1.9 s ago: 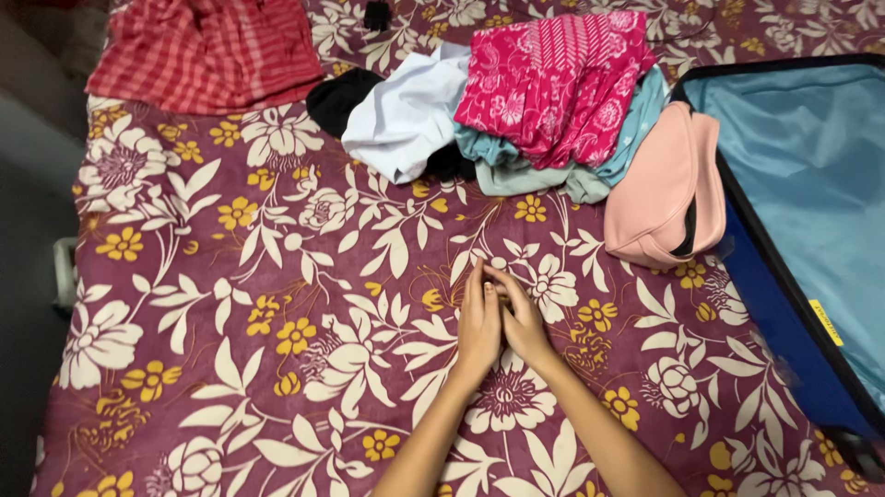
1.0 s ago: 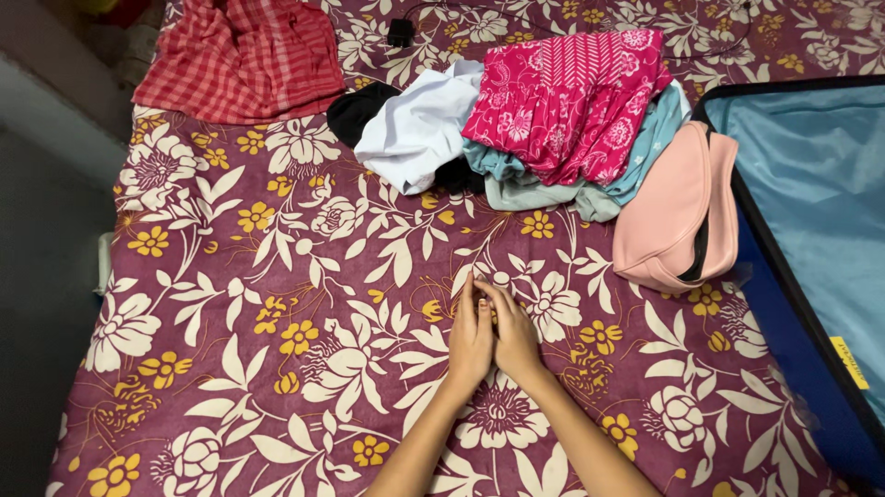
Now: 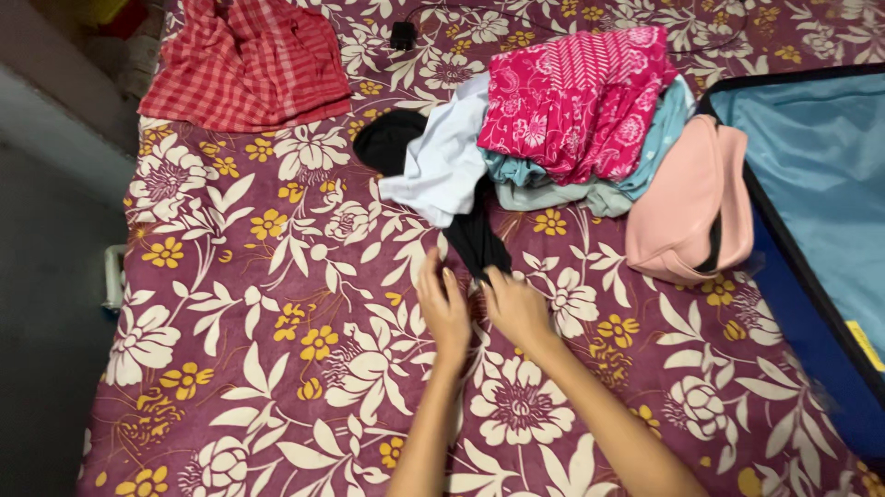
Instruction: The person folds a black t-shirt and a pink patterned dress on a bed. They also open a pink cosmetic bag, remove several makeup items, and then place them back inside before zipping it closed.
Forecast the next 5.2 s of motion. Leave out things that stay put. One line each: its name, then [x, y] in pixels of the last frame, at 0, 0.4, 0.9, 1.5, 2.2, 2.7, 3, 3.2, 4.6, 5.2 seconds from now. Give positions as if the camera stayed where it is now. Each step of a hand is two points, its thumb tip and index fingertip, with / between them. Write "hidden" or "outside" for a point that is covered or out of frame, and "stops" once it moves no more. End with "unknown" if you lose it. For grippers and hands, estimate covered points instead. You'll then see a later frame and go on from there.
black t-shirt: [473, 235] [466, 262] [466, 313] [481, 395] [453, 355] [493, 367] [416, 307] [393, 305] [515, 377] [512, 385]
white garment: [445, 159] [456, 154] [417, 183] stops
left hand: [448, 271]/[434, 249] [438, 189]/[427, 189] [431, 260]/[388, 229] [411, 279]/[394, 266] [360, 303]/[346, 302] [476, 327]/[474, 298] [340, 290]/[317, 268] [353, 273]/[323, 250] [416, 378]/[386, 322] [430, 315]/[397, 275]
right hand: [485, 286]/[489, 275] [493, 362]/[493, 351] [482, 369]/[493, 321] [501, 448]/[499, 449] [584, 290]/[597, 271] [517, 318]/[517, 283] [529, 307]/[520, 287] [492, 339]/[489, 307] [607, 321]/[594, 299] [571, 291]/[572, 278]

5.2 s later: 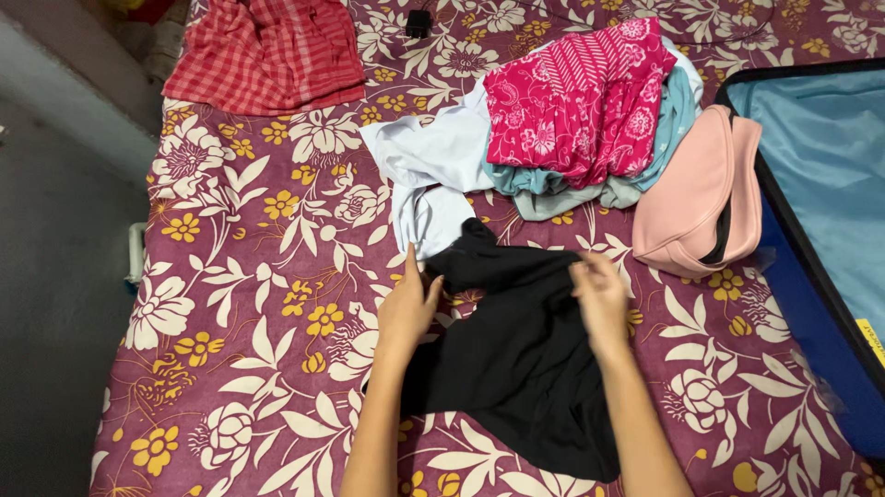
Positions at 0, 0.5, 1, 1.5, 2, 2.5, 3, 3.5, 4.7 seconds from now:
black t-shirt: [514, 352] [516, 346] [511, 335] [501, 340] [493, 393] [505, 387] [510, 393] [505, 356] [513, 314]
left hand: [438, 282]/[408, 244] [420, 255]/[421, 238] [442, 320]/[419, 294] [373, 399]/[370, 391] [436, 361]/[418, 358] [451, 370]/[455, 352] [460, 361]/[465, 352] [417, 337]/[411, 319] [141, 156]/[75, 118]
right hand: [576, 264]/[579, 252] [565, 324]/[561, 319] [578, 324]/[604, 283] [628, 351]/[631, 356] [533, 336]/[552, 308] [531, 334]/[548, 332] [564, 313]/[563, 310] [654, 263]/[648, 255] [851, 140]/outside

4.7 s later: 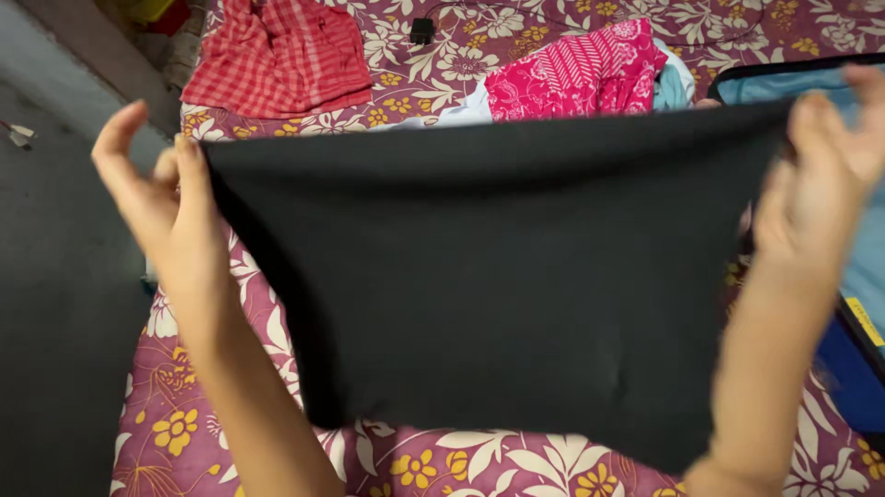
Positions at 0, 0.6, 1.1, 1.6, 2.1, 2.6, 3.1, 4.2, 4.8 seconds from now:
black t-shirt: [505, 276] [480, 326] [471, 391] [466, 329] [460, 333] [461, 320] [457, 324] [478, 340] [438, 354]
left hand: [192, 141]/[141, 110] [271, 404]/[235, 391] [272, 466]/[237, 472] [335, 297]/[299, 284] [413, 279]/[402, 278] [456, 309]/[444, 275] [411, 402]/[412, 350] [366, 320]/[335, 321] [307, 333]/[300, 328]
right hand: [799, 122]/[844, 94] [747, 318]/[776, 301] [725, 379]/[757, 364] [577, 248]/[591, 237] [515, 266]/[520, 258] [468, 325]/[462, 290] [538, 380]/[516, 328] [576, 277]/[582, 252] [475, 317]/[465, 293]

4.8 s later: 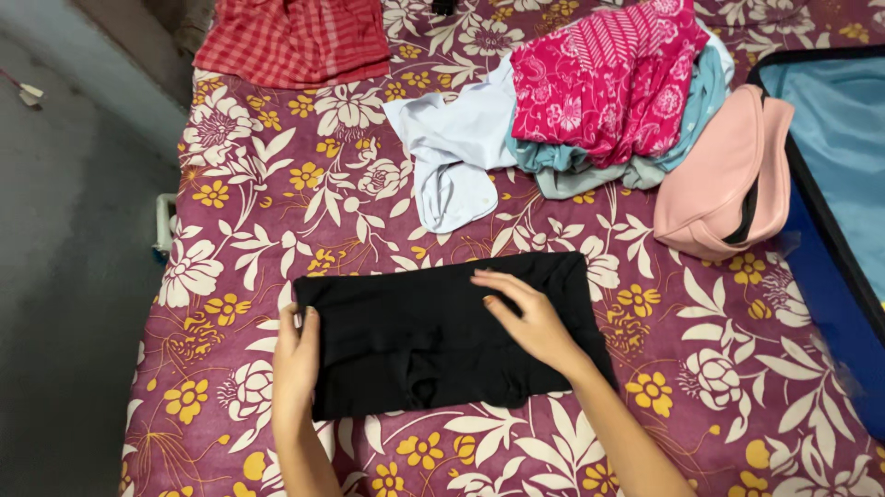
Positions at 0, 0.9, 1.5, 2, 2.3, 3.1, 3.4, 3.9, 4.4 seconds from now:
black t-shirt: [445, 335] [536, 325] [526, 324] [524, 322] [523, 321] [521, 327] [523, 249] [450, 158] [450, 158]
pink cosmetic bag: [725, 175] [725, 175] [725, 175] [725, 175] [725, 175] [725, 175] [725, 175] [740, 170] [597, 300]
left hand: [312, 309]/[304, 302] [529, 317]/[517, 278] [527, 321]/[518, 283] [522, 314]/[516, 276] [520, 312]/[505, 274] [483, 301]/[457, 289] [470, 245]/[450, 237] [468, 230]/[443, 200] [494, 250]/[481, 210]
right hand: [486, 302]/[477, 276] [569, 309]/[586, 256] [520, 299]/[525, 258] [525, 286]/[522, 252] [519, 290]/[522, 255] [559, 296]/[572, 281] [607, 240]/[616, 215] [703, 187]/[726, 164] [599, 388]/[609, 390]

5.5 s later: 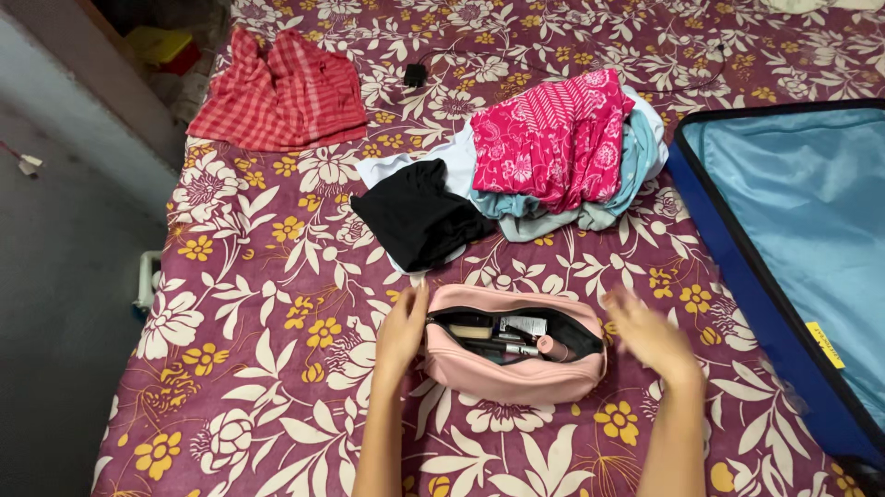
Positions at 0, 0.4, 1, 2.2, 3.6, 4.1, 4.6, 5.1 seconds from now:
pink cosmetic bag: [514, 344] [511, 354] [505, 311] [536, 305] [457, 270] [451, 251] [445, 253] [447, 259]
brown eyeshadow palette: hidden hidden hidden hidden [530, 330] [529, 331] [541, 312] [541, 312]
left hand: [421, 291]/[419, 295] [419, 311]/[427, 298] [449, 306]/[427, 268] [469, 378]/[428, 319] [394, 284]/[361, 271] [449, 302]/[458, 272] [423, 249]/[420, 242] [437, 271]/[436, 257]
right hand: [606, 298]/[605, 294] [576, 301]/[549, 307] [566, 287]/[565, 276] [616, 338]/[611, 289] [533, 291]/[535, 265] [526, 335]/[526, 311] [463, 363]/[464, 305] [476, 292]/[472, 262]

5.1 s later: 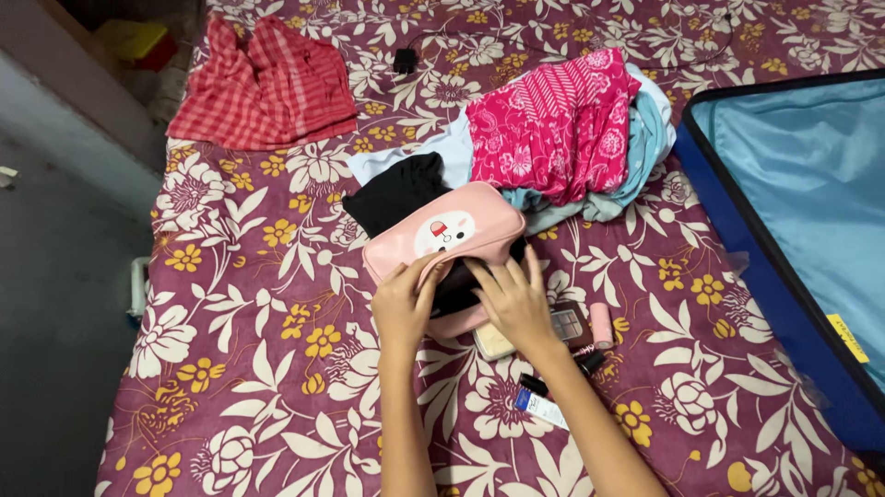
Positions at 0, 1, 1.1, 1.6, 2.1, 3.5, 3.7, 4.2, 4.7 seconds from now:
pink cosmetic bag: [445, 255] [459, 266] [470, 266] [509, 272] [534, 278] [488, 289] [472, 286] [427, 385] [425, 428]
flat black makeup palette: [460, 287] [577, 298] [579, 300] [604, 305] stops
left hand: [434, 271]/[433, 255] [379, 263]/[383, 254] [414, 267]/[394, 256] [470, 331]/[436, 269] [514, 371]/[437, 265] [505, 376]/[488, 283] [469, 331]/[482, 280] [360, 340]/[376, 303] [366, 380]/[377, 354]
right hand: [476, 290]/[472, 259] [614, 327]/[596, 303] [605, 332]/[587, 307] [591, 261]/[598, 235] [595, 280]/[589, 258] [557, 286]/[579, 257] [533, 294]/[561, 251] [505, 439]/[502, 423] [512, 464]/[517, 384]

